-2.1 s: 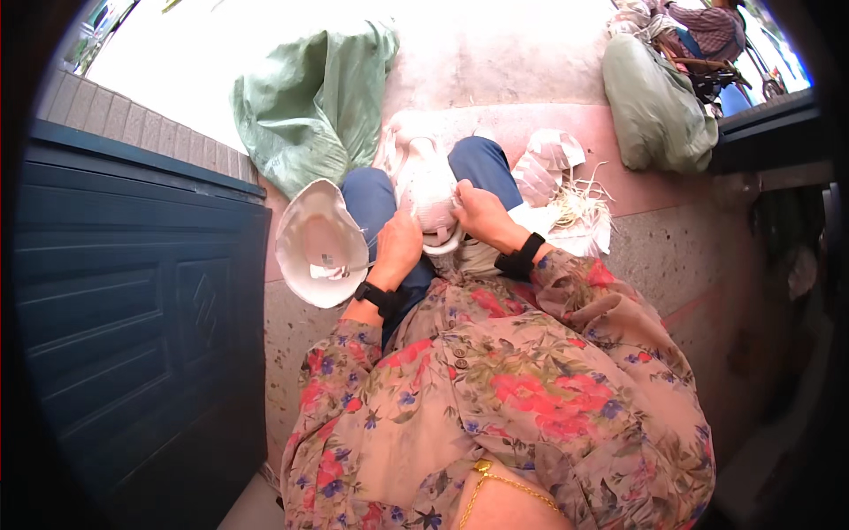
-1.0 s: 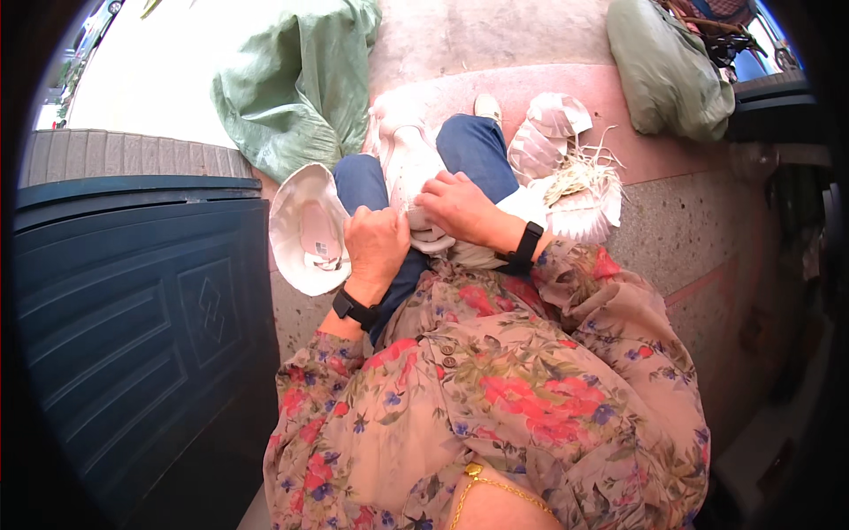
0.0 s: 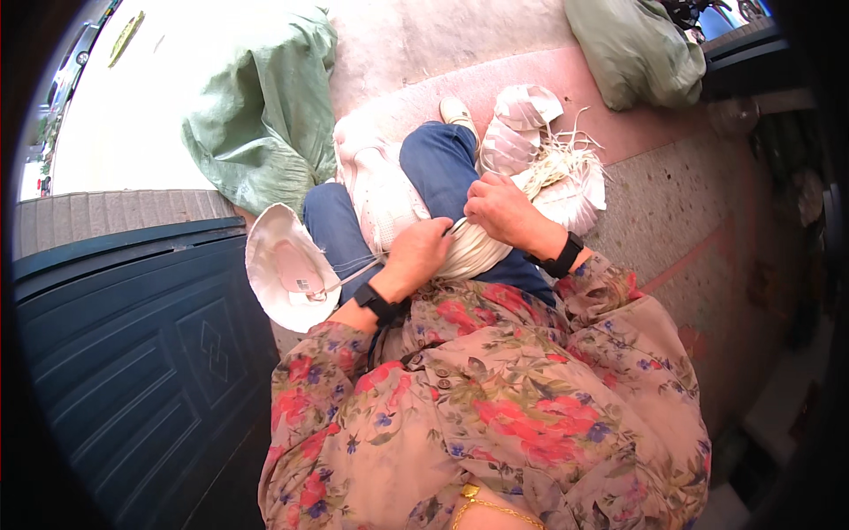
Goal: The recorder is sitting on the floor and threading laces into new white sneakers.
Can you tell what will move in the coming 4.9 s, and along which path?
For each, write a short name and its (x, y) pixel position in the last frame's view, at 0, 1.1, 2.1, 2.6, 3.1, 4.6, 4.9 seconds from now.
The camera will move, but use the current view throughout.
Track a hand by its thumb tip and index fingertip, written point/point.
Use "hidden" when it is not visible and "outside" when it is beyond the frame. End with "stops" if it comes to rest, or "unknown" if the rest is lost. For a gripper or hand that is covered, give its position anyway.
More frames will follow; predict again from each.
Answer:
flat cream shoelace: (459, 224) (405, 245) (386, 181) (378, 182) (378, 176) (512, 148) (490, 168)
left hand: (451, 234)/(447, 232) (411, 238)/(418, 244) (384, 183)/(376, 186) (380, 191)/(370, 184) (375, 182)/(369, 182) (365, 184)/(374, 174) (352, 173)/(354, 177)
right hand: (473, 217)/(472, 215) (407, 238)/(412, 245) (400, 177)/(401, 176) (394, 177)/(381, 172) (389, 175)/(379, 163) (799, 152)/(796, 148) unknown

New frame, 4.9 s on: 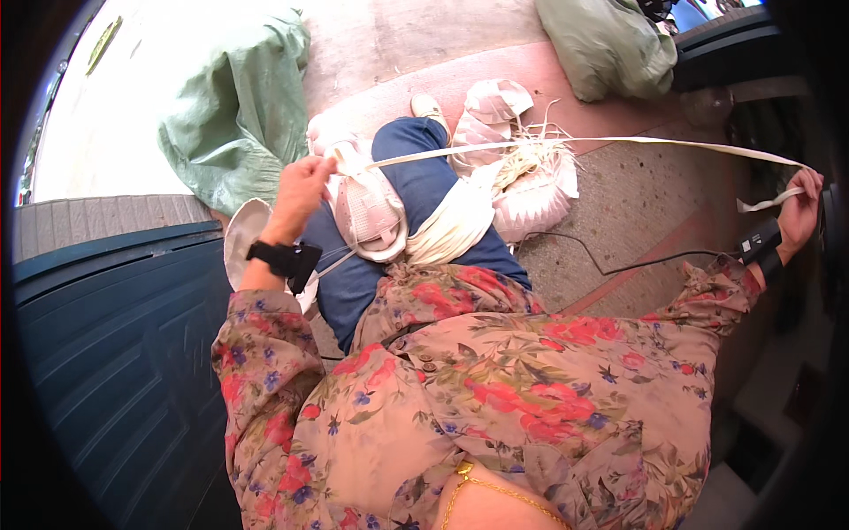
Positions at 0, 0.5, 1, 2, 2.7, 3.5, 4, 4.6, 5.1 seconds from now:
white mesh sneaker upper: (367, 212) (367, 212) (367, 212) (381, 208) (384, 213) (389, 212) (369, 206) stops
flat cream shoelace: (464, 150) (350, 156) (347, 173) (362, 160) (369, 160) (373, 167) (406, 164) (370, 163) (358, 177)
left hand: (325, 165)/(327, 169) (37, 307)/(37, 298) (274, 191)/(280, 193) (364, 168)/(370, 169) (369, 175)/(364, 180) (367, 185)/(362, 187) (319, 214)/(314, 194) (361, 154)/(359, 154) (345, 201)/(346, 207)
right hand: (815, 178)/(815, 182) (726, 105)/(719, 85) (412, 164)/(400, 171) (382, 165)/(381, 162) (385, 179)/(389, 166) (388, 186)/(378, 173) (721, 133)/(720, 135) (404, 232)/(425, 235) (411, 145)/(407, 144)

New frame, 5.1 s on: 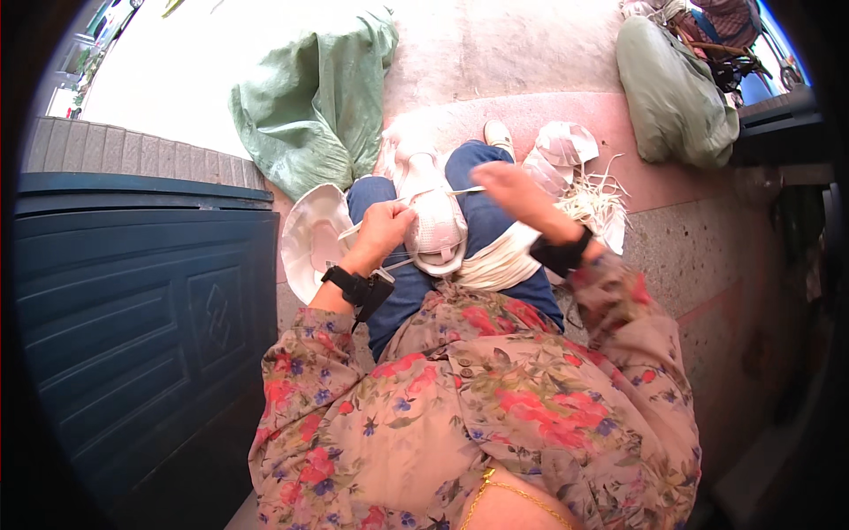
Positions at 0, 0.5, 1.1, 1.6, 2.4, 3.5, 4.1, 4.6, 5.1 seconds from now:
white mesh sneaker upper: (436, 223) (431, 224) (431, 238) (429, 240) (434, 228) (436, 237) (428, 233) stops
flat cream shoelace: (427, 193) (410, 183) (424, 200) (419, 190) (428, 192) (423, 186) (403, 193) (429, 193) (445, 186)
left hand: (411, 212)/(409, 217) (402, 192)/(397, 195) (417, 204)/(412, 205) (419, 207)/(417, 205) (428, 227)/(432, 209) (420, 176)/(418, 180) (378, 177)/(377, 172) (391, 172)/(389, 174) (411, 181)/(405, 178)
right hand: (481, 177)/(477, 174) (417, 182)/(424, 180) (434, 202)/(439, 208) (424, 203)/(433, 206) (465, 233)/(476, 233) (430, 183)/(426, 184) (420, 197)/(418, 208) (481, 182)/(468, 187) unknown

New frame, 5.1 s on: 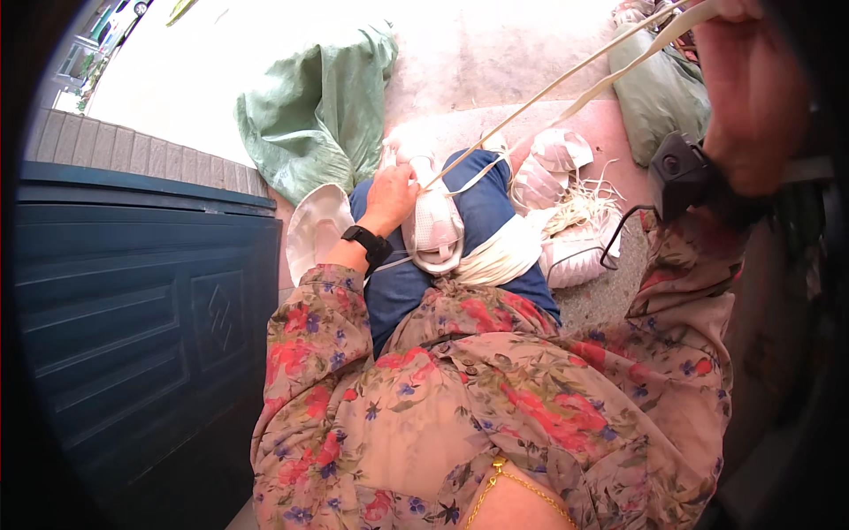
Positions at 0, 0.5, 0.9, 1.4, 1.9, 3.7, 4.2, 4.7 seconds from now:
flat cream shoelace: (444, 175) (457, 174) (445, 182) (456, 177) (467, 197) (459, 179) (449, 180) (436, 181)
left hand: (413, 182)/(407, 179) (405, 198)/(406, 193) (391, 196)/(390, 190) (419, 165)/(424, 161) (439, 191)/(437, 189) (417, 178)/(412, 190) (422, 173)/(412, 157) (126, 156)/(124, 172)

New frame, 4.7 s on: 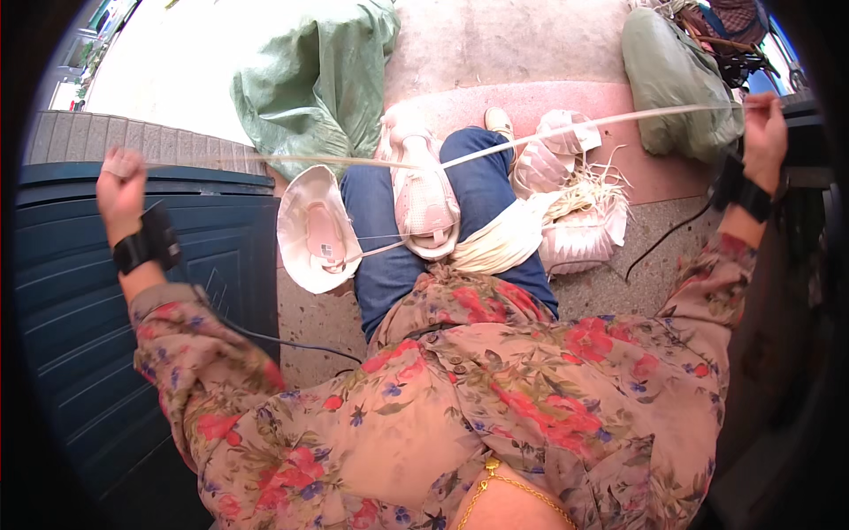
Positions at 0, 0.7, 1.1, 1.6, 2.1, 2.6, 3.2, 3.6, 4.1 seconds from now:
flat cream shoelace: (424, 166) (424, 173) (424, 175) (423, 175) (425, 176) (426, 180) (452, 162) (452, 144) (471, 158)
left hand: (119, 145)/(116, 161) (389, 179)/(388, 171) (394, 191)/(395, 194) (397, 179)/(392, 181) (410, 184)/(399, 187) (403, 194)/(406, 185) (453, 159)/(449, 166) (438, 142)/(432, 140) (459, 146)/(454, 148)
right hand: (768, 89)/(763, 82) (462, 177)/(457, 171) (456, 176)/(453, 176) (448, 175)/(452, 174) (446, 182)/(459, 178) (456, 185)/(459, 181) (446, 185)/(444, 182) (444, 192)/(446, 190) (689, 119)/(672, 95)

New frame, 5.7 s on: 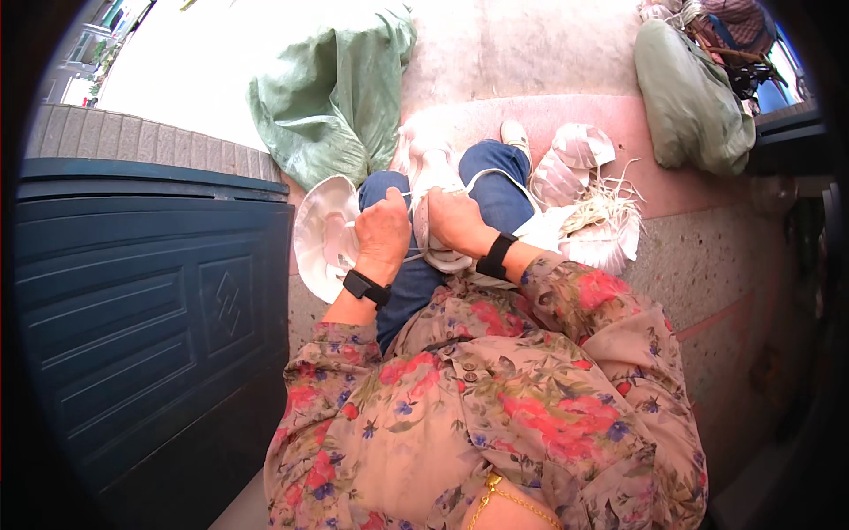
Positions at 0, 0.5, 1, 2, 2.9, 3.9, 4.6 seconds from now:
white mesh sneaker upper: (435, 219) (453, 220) (450, 221) (450, 221) (451, 224) (457, 225) (449, 225)
flat cream shoelace: (418, 195) (459, 176) (470, 153) (444, 196) (449, 194) (458, 194) (449, 184)
left hand: (394, 206)/(393, 205) (423, 192)/(420, 191) (430, 143)/(438, 152) (422, 208)/(422, 210) (426, 210)/(423, 207) (448, 204)/(445, 200) (464, 169)/(459, 163)

